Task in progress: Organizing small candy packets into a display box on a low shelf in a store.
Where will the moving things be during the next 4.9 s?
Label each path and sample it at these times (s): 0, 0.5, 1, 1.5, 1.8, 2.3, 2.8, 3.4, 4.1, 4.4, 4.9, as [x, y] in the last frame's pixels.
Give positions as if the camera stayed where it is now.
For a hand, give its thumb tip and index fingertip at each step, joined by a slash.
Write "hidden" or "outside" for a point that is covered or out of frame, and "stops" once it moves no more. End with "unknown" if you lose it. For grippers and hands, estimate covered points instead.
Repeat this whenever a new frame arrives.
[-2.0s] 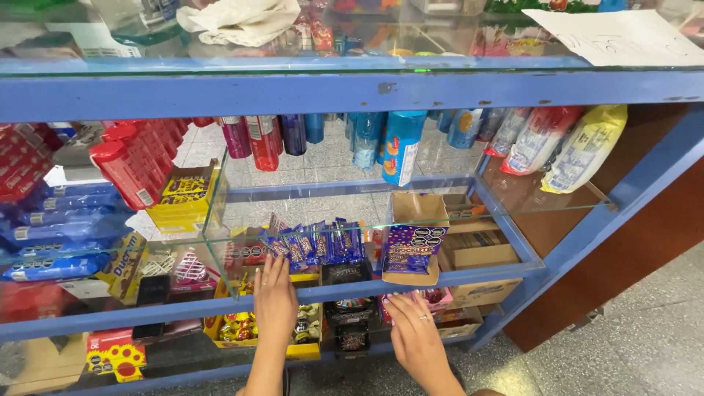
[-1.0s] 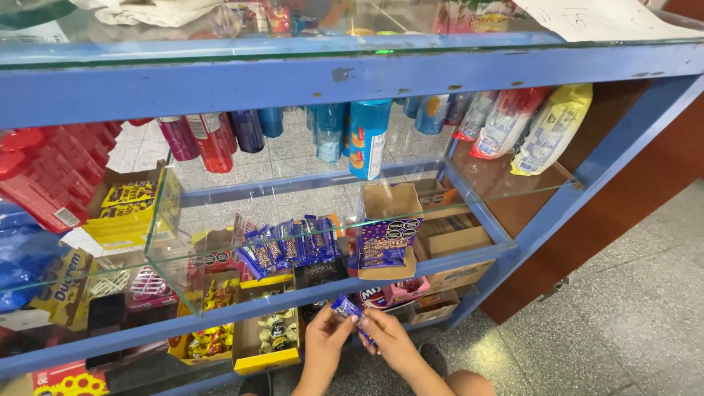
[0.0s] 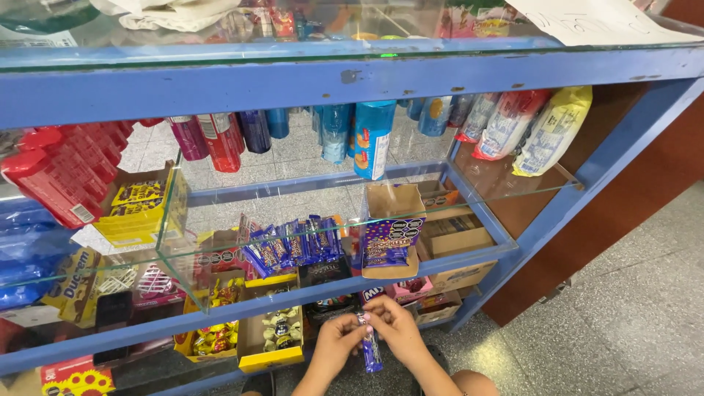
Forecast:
purple candy packet: [370, 344] [361, 309] [430, 255] [395, 206] hidden hidden hidden hidden hidden hidden hidden
purple candy packet: hidden hidden hidden hidden hidden [277, 247] [291, 257] [364, 314] [362, 317] [361, 334] [368, 367]
left hand: [369, 328]/[369, 333] [340, 304]/[348, 304] [346, 302]/[355, 301] [338, 298]/[347, 298] [332, 298]/[342, 296] [290, 284]/[291, 270] [313, 299]/[308, 264] [361, 323]/[351, 300] [342, 310]/[352, 320] [345, 312]/[360, 328] [378, 342]/[372, 345]
right hand: [366, 315]/[364, 311] [380, 304]/[372, 311] [452, 263]/[446, 263] [412, 192]/[412, 203] [427, 202]/[428, 194] [398, 319]/[388, 306] [361, 316]/[351, 310] [360, 328]/[354, 332] [384, 307]/[378, 320] [379, 316]/[377, 335] [368, 321]/[386, 340]

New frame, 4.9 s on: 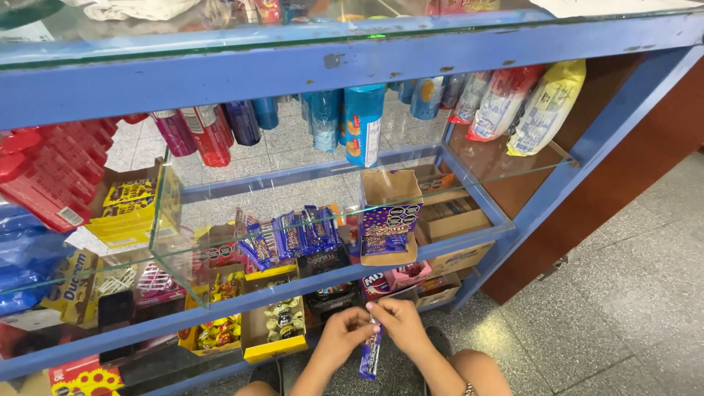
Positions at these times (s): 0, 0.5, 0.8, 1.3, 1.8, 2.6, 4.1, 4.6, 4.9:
purple candy packet: [371, 350] [359, 316] [362, 303] [409, 258] [394, 192] hidden hidden hidden hidden
purple candy packet: hidden hidden hidden hidden hidden [261, 242] [377, 301] [365, 299] [365, 300]
left hand: [379, 325]/[373, 329] [356, 307]/[351, 313] [338, 296]/[348, 299] [340, 291]/[348, 293] [351, 300]/[358, 303] [272, 271]/[263, 258] [370, 311]/[368, 304] [341, 296]/[345, 295] [343, 299]/[342, 296]
right hand: [369, 305]/[387, 323] [359, 320]/[359, 309] [371, 308]/[368, 307] [428, 268]/[423, 266] [414, 182]/[415, 191] [401, 299]/[390, 289] [385, 292]/[381, 293] [388, 294]/[382, 306] [385, 300]/[382, 296]

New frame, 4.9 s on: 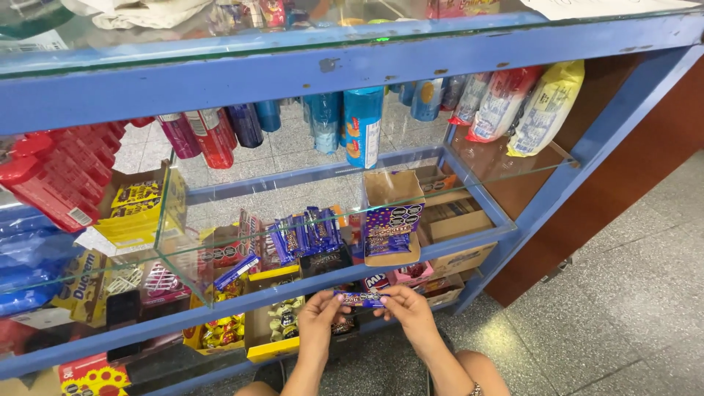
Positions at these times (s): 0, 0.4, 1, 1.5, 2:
purple candy packet: [362, 299] [367, 300] [375, 302] [377, 300] [368, 299]
left hand: [341, 298]/[340, 295] [341, 306]/[352, 289] [370, 313]/[367, 301] [355, 308]/[361, 298] [335, 296]/[347, 285]
right hand: [382, 299]/[378, 296] [386, 304]/[383, 303] [370, 304]/[378, 278] [399, 285]/[379, 294] [391, 302]/[387, 289]

